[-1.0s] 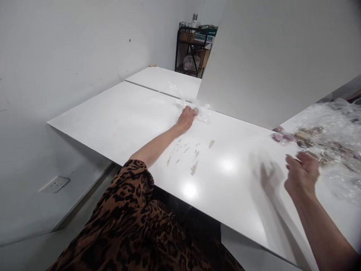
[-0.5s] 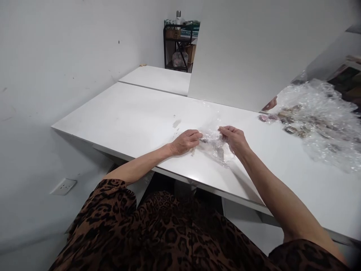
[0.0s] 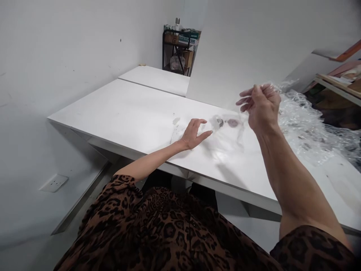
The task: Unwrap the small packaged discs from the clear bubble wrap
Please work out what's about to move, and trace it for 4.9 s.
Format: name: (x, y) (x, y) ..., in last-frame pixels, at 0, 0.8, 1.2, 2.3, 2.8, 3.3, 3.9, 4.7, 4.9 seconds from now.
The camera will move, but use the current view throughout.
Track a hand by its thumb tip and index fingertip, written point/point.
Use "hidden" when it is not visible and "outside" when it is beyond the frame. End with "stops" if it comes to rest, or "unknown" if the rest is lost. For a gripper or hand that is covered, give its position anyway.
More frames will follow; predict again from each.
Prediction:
clear plastic wrap sheet: (228, 124) (234, 116) (249, 114) (171, 105) (175, 108) (179, 112) (192, 118) (296, 104) (291, 107)
small dark disc: (219, 122) (209, 123) (221, 137) (231, 144) (226, 146) (224, 133) (224, 147) (288, 177) (293, 169)
small pink disc: (232, 123) (220, 124) (226, 130) (226, 130) (226, 130) (224, 130) (228, 143) (297, 174) (302, 167)
left hand: (210, 132)/(206, 123) (206, 121)/(200, 117) (195, 131)/(196, 125) (165, 109)/(164, 110) unknown
right hand: (256, 82)/(252, 92) (261, 64)/(267, 72) (308, 62)/(314, 69) (225, 145)/(233, 145) (222, 145)/(229, 141) (219, 133)/(226, 130) (219, 147)/(220, 142) (294, 170)/(290, 170) (298, 162)/(294, 164)

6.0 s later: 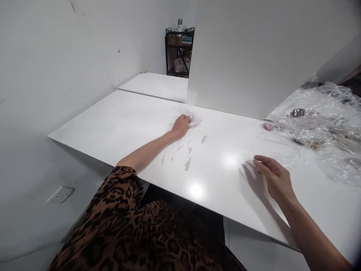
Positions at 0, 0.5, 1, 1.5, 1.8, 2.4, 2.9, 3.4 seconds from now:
clear plastic wrap sheet: (192, 117) (208, 147) (224, 153) (220, 152) (221, 155) (220, 151) (223, 160) (219, 168)
small pink disc: hidden (209, 149) (224, 152) (221, 159) (202, 148) (207, 142) (220, 154) (216, 166)
left hand: (187, 126)/(191, 123) (206, 144)/(205, 136) (204, 179)/(198, 173) (219, 158)/(208, 135) (208, 137)/(205, 145) (207, 124)/(206, 138) (203, 154)/(202, 146) (195, 150)/(191, 144)
right hand: (253, 161)/(254, 157) (207, 132)/(213, 135) (240, 139)/(244, 147) (241, 146)/(239, 150) (245, 142)/(242, 148) (227, 148)/(220, 152) (236, 150)/(236, 151) (247, 146)/(248, 146)

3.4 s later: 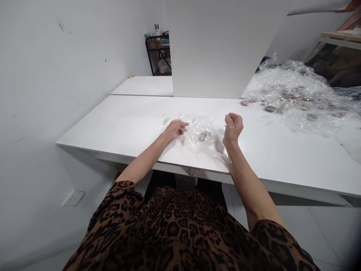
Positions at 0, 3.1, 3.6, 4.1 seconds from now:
clear plastic wrap sheet: hidden (157, 97) (164, 102) (171, 102)
left hand: (185, 128)/(181, 124) (179, 120)/(180, 117) (166, 110)/(161, 102) (174, 109)/(173, 109)

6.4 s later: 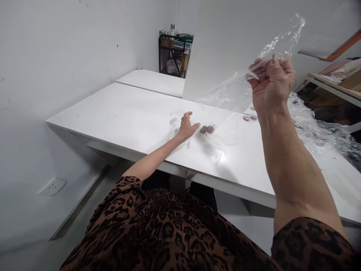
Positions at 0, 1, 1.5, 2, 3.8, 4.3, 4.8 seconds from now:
clear plastic wrap sheet: (237, 98) (172, 110) (161, 112) (163, 109) (208, 141) (194, 136) (228, 149)
small dark disc: (204, 129) (199, 129) (194, 128) (203, 126) hidden hidden hidden
small pink disc: (210, 129) (180, 114) (178, 117) (180, 118) (199, 134) (196, 136) hidden
left hand: (199, 124)/(192, 113) (174, 110)/(175, 109) (175, 110)/(175, 112) (178, 112)/(177, 113) (210, 129)/(202, 128) (205, 132)/(204, 128) (208, 143)/(208, 137)
right hand: (270, 56)/(270, 64) (193, 152)/(189, 146) (192, 129)/(195, 124) (204, 131)/(201, 123) (247, 143)/(254, 135) (210, 148)/(211, 137) unknown

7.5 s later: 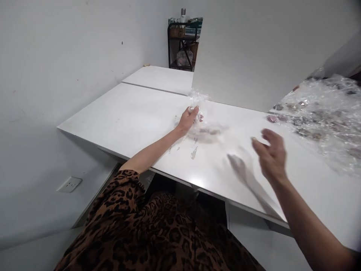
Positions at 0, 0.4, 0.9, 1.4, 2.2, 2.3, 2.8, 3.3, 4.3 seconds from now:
clear plastic wrap sheet: (200, 119) (206, 126) (209, 129) (216, 127) (229, 130) (229, 129) (234, 129) (234, 128) (187, 102)
small gold disc: (204, 131) (205, 139) (216, 134) (216, 136) (204, 132) (204, 131) (202, 131) (193, 131) (193, 131)
small pink disc: (214, 132) hidden hidden hidden (210, 131) (210, 130) (209, 134) (203, 138) (203, 138)
left hand: (200, 105)/(198, 111) (193, 107)/(201, 111) (210, 119)/(213, 127) (216, 129)/(215, 126) (210, 120)/(207, 124) (209, 120)/(207, 122) (203, 119)/(191, 126) (200, 106)/(189, 114) (149, 65)/(171, 72)
right hand: (242, 139)/(252, 128) (225, 134)/(223, 141) (235, 118)/(233, 123) (247, 117)/(244, 129) (281, 123)/(272, 126) (277, 122)/(269, 126) (297, 128)/(287, 129) (323, 113)/(306, 117) (222, 152)/(217, 153)

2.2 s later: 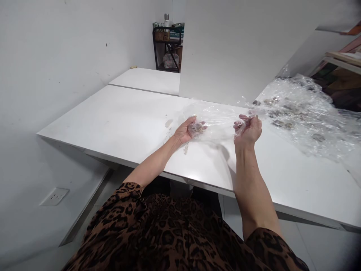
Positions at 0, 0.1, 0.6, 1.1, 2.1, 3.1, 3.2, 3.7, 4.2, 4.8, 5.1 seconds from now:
clear plastic wrap sheet: (215, 124) (216, 124) (220, 123) (219, 121) (176, 100) (112, 122) (99, 129) (104, 133) (87, 127) (96, 137) (92, 140)
small gold disc: (194, 129) (194, 128) (192, 129) (184, 129) stops
small pink disc: (199, 127) (199, 127) (199, 130) (193, 134) (193, 134) (193, 134) (193, 134) (193, 134) (193, 134) (192, 138) (206, 122)
left hand: (198, 117)/(196, 121) (197, 116)/(195, 119) (192, 116)/(181, 124) (188, 104)/(179, 112) (136, 65)/(158, 72) (74, 101)/(76, 93) (130, 128)/(116, 106) (172, 133)/(169, 137) (143, 120)/(138, 112) (159, 121)/(162, 126) (136, 124)/(143, 129)
right hand: (258, 115)/(251, 118) (255, 115)/(249, 119) (271, 119)/(263, 121) (288, 104)/(276, 108) (211, 146)/(207, 148) (204, 142)/(206, 137) (199, 145)/(201, 139) (231, 182)/(229, 172) outside (189, 141)/(191, 130) (202, 123)/(200, 117)

